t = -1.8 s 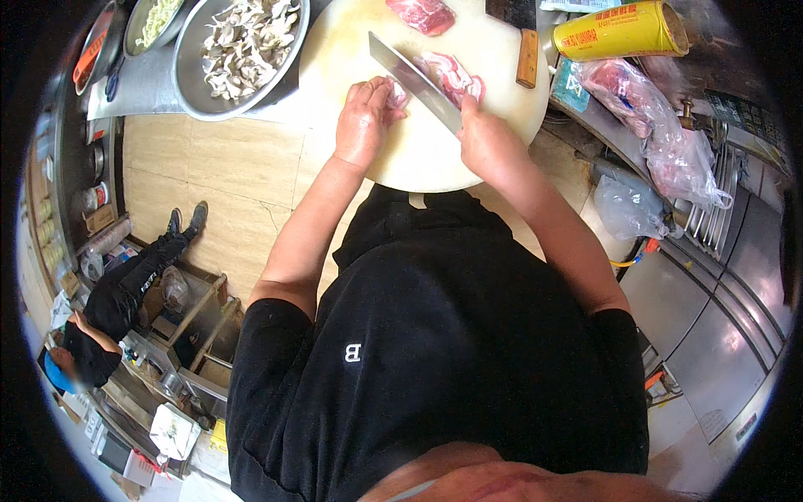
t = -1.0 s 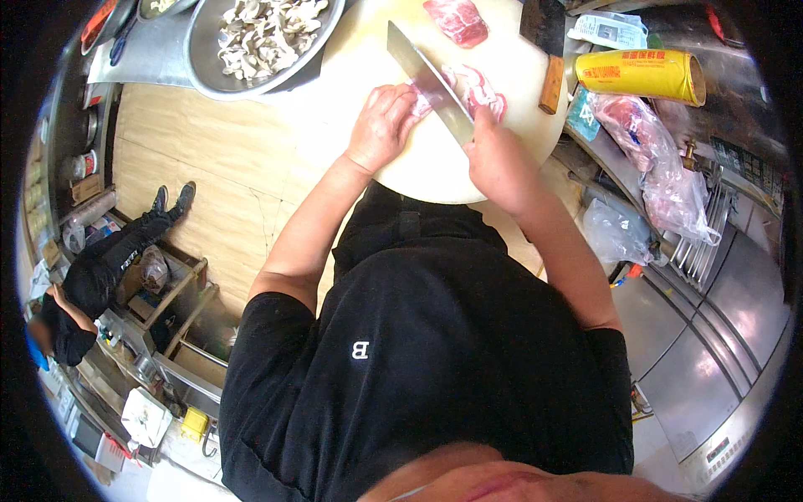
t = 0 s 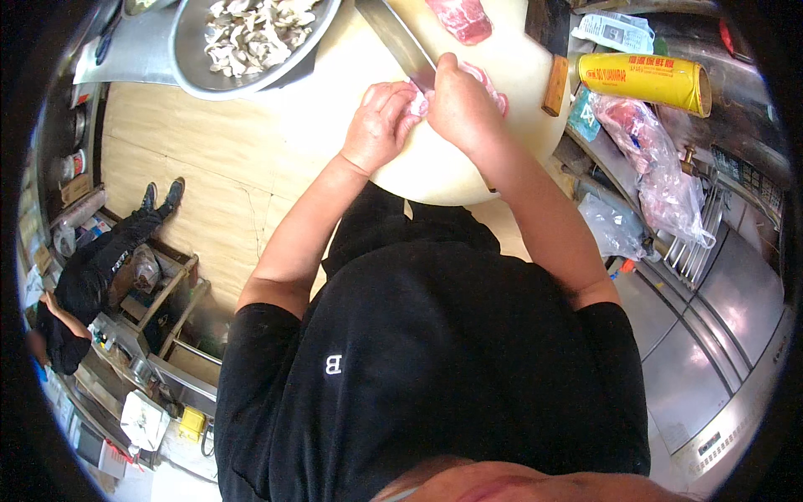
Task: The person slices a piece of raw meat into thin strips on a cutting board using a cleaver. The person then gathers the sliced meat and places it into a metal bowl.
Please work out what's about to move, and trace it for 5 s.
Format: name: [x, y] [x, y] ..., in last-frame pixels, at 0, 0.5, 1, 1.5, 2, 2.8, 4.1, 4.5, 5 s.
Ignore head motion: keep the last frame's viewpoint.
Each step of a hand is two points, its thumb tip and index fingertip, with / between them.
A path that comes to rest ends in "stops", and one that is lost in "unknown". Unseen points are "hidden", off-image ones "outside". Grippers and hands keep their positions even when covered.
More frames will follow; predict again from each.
long steel cleaver: [404, 46] [424, 72] [414, 62] [432, 66] [435, 84] [442, 68] [413, 49] [407, 42] [429, 63]
small piece of raw meat: [413, 102] [414, 103] [414, 104] [427, 117] [418, 101] [416, 98] [416, 104] [413, 102] [413, 98]
left hand: [414, 118]/[414, 98] [415, 117]/[413, 96] [417, 116]/[413, 98] [431, 127]/[428, 108] [423, 110]/[418, 89] [418, 106]/[414, 86] [420, 106]/[416, 90] [416, 106]/[414, 91] [407, 99]/[409, 87]
right hand: [438, 103]/[447, 85] [463, 138]/[471, 105] [447, 114]/[461, 96] [451, 122]/[466, 102] [460, 140]/[474, 124] [472, 130]/[486, 107] [446, 108]/[461, 89] [431, 93]/[448, 79] [460, 126]/[476, 100]

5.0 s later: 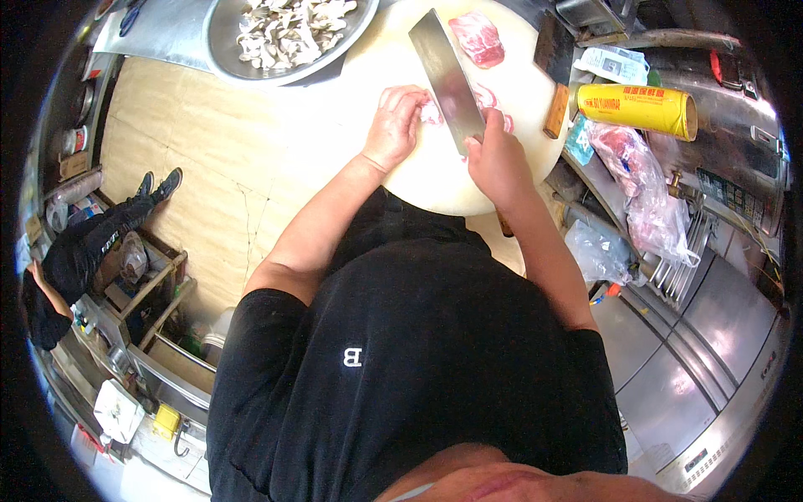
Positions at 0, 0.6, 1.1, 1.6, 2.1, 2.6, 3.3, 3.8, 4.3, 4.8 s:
long steel cleaver: [447, 80] [433, 86] [426, 65] [430, 75] [449, 90] [436, 87] [441, 85] [458, 87] [435, 102] [432, 105]
small piece of raw meat: [428, 112] [431, 117] [430, 122] [425, 119] [426, 113] [422, 117] [432, 117] [434, 119] [426, 124] [426, 128]
left hand: [421, 113]/[425, 101] [428, 117]/[429, 108] [429, 119]/[429, 110] [426, 117]/[425, 109] [417, 111]/[418, 102] [424, 114]/[424, 105] [433, 117]/[431, 109] [425, 121]/[435, 109] [411, 131]/[423, 124] [412, 129]/[422, 123]
right hand: [469, 141]/[485, 118] [463, 150]/[479, 133] [446, 116]/[461, 103] [445, 127]/[462, 110] [468, 150]/[484, 126] [458, 150]/[474, 134] [461, 135]/[477, 117] [474, 142]/[493, 122] [464, 166]/[478, 142] [458, 167]/[475, 153]

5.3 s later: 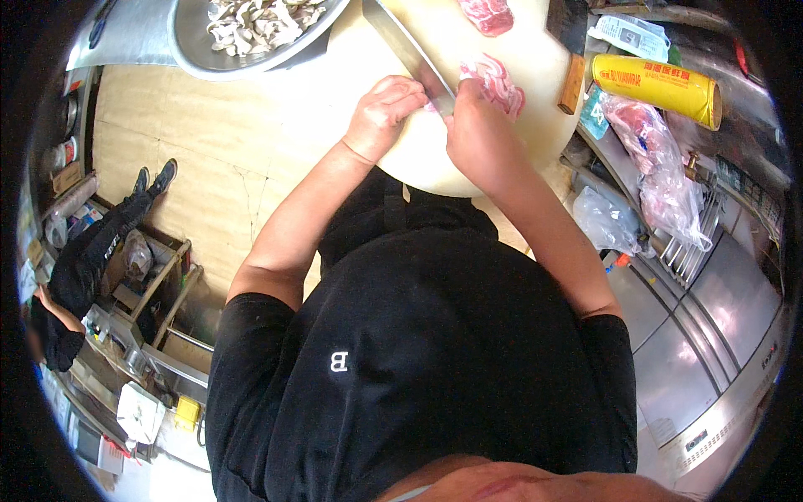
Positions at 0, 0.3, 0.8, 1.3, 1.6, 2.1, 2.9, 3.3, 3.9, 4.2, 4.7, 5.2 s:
long steel cleaver: [412, 53] [420, 56] [420, 53] [392, 27] [448, 72] [547, 77] [483, 131] [488, 164] [492, 172] [484, 164] stops
small piece of raw meat: [427, 104] [427, 105] [424, 106] [408, 95] [424, 101] hidden hidden hidden hidden hidden hidden hidden
thick chunk of raw meat: [486, 13] [486, 13] [486, 13] [486, 13] [486, 13] [486, 13] [486, 13] [486, 13] [470, 3] [473, 3] [429, 27] [389, 51]
pile of sliced meat strips: [493, 85] [493, 85] [493, 85] [493, 85] [493, 85] [493, 85] [507, 93] [516, 96] [498, 85] stops
left hand: [413, 106]/[423, 100] [411, 106]/[423, 98] [408, 108]/[420, 102] [405, 108]/[417, 103] [413, 100]/[423, 97] [411, 61]/[426, 54] [500, 76]/[499, 56] [518, 125]/[540, 107] outside [434, 6]/outside [416, 2]/[425, 10] [374, 52]/[371, 35]
right hand: [452, 119]/[466, 103] [454, 127]/[470, 106] [445, 112]/[461, 91] [437, 97]/[443, 80] [476, 126]/[488, 100] [548, 148]/[567, 121] [541, 150]/[538, 133] [542, 157]/[546, 152] [538, 184]/[543, 180] [526, 187]/[535, 171] [531, 186]/[537, 172] [535, 184]/[542, 167]

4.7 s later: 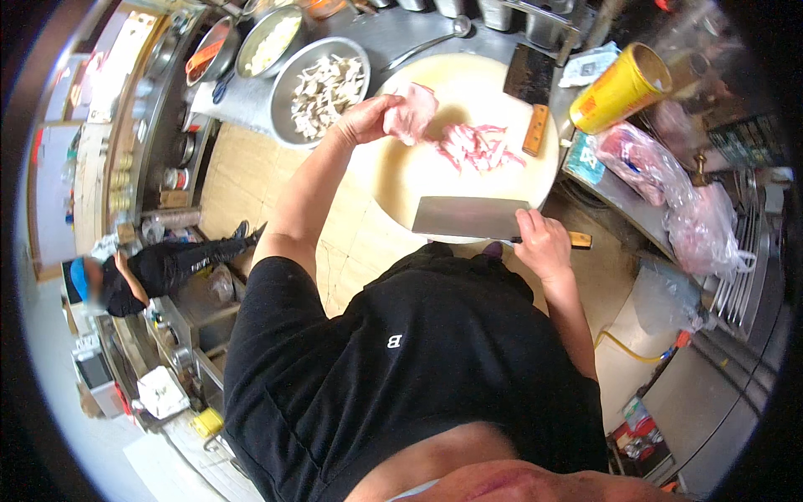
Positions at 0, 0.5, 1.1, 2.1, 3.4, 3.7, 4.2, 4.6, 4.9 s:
long steel cleaver: [474, 217] [476, 217] [483, 203] [483, 192] [486, 185] [485, 180] [488, 176] [497, 172] [483, 173]
thick chunk of raw meat: [410, 113] [392, 133] [405, 165] [402, 151] [393, 167] [412, 159] [414, 155] [410, 152] [401, 156]
left hand: [401, 98]/[418, 103] [384, 135]/[389, 126] [407, 184]/[393, 150] [416, 156]/[387, 150] [399, 175]/[397, 171] [412, 157]/[416, 142] [432, 170]/[398, 156] [414, 164]/[391, 150] [406, 175]/[392, 164]
right hand: [522, 233]/[520, 216] [528, 233]/[525, 212] [522, 230]/[531, 211] [525, 220]/[532, 204] [526, 218]/[533, 202] [526, 217]/[535, 201] [526, 213]/[536, 199] [530, 205]/[540, 193] [520, 209]/[529, 203]

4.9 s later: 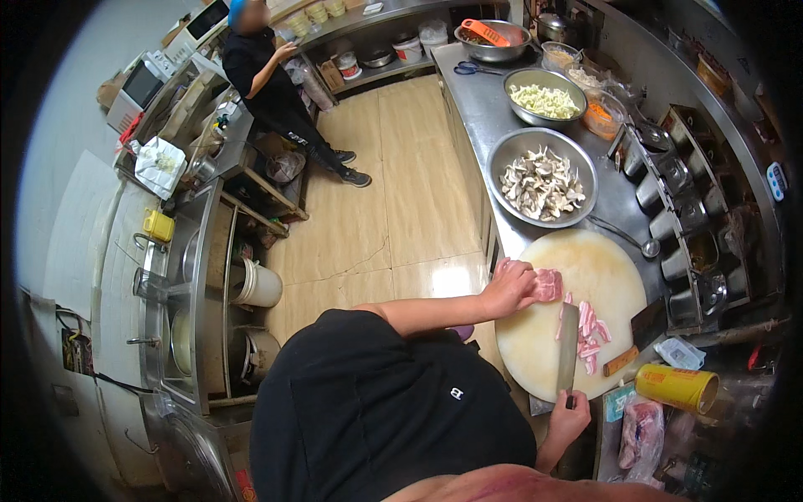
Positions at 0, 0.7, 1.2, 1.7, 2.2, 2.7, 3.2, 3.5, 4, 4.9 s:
long steel cleaver: [568, 350] [579, 341] [578, 341] [574, 337] [574, 336] [576, 312] [578, 309] [577, 291] [585, 294] [578, 258]
thick chunk of raw meat: [543, 285] [545, 283] [545, 283] [545, 283] [553, 294] [542, 319] [550, 313] [551, 310] [548, 294] [547, 296]
left hand: [531, 298]/[534, 282] [512, 300]/[508, 297] [511, 305]/[508, 301] [524, 284]/[522, 271] [545, 300]/[541, 290] [533, 317]/[538, 310] [539, 312]/[542, 306] [537, 314]/[540, 306] [536, 294]/[552, 275] [536, 306]/[551, 292]
right hand: [562, 393]/[570, 395] [575, 376]/[586, 372] [573, 380]/[591, 361] [564, 380]/[573, 380] [560, 379]/[569, 376] [564, 362]/[573, 361] [571, 359]/[575, 359] [566, 331]/[577, 328] [567, 340]/[576, 340] [570, 300]/[576, 299]

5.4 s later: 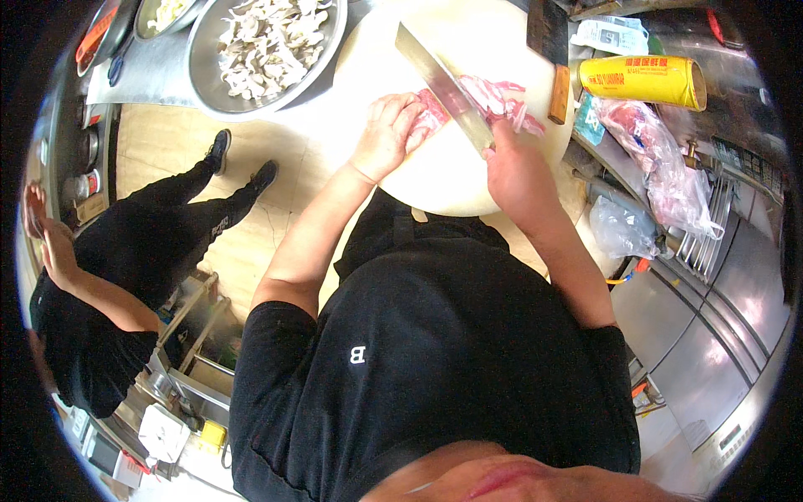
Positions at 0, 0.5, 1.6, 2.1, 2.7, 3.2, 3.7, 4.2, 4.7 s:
long steel cleaver: [445, 88] [448, 87] [423, 55] [443, 86] [411, 57] [423, 65] [442, 85] [425, 78] [425, 83]
right hand: [487, 152]/[495, 130] [489, 138]/[499, 119] [458, 108]/[469, 94] [480, 149]/[490, 121] [443, 106]/[456, 90] [462, 121]/[473, 106] [484, 147]/[492, 126] [463, 127]/[477, 112] [467, 138]/[470, 122]

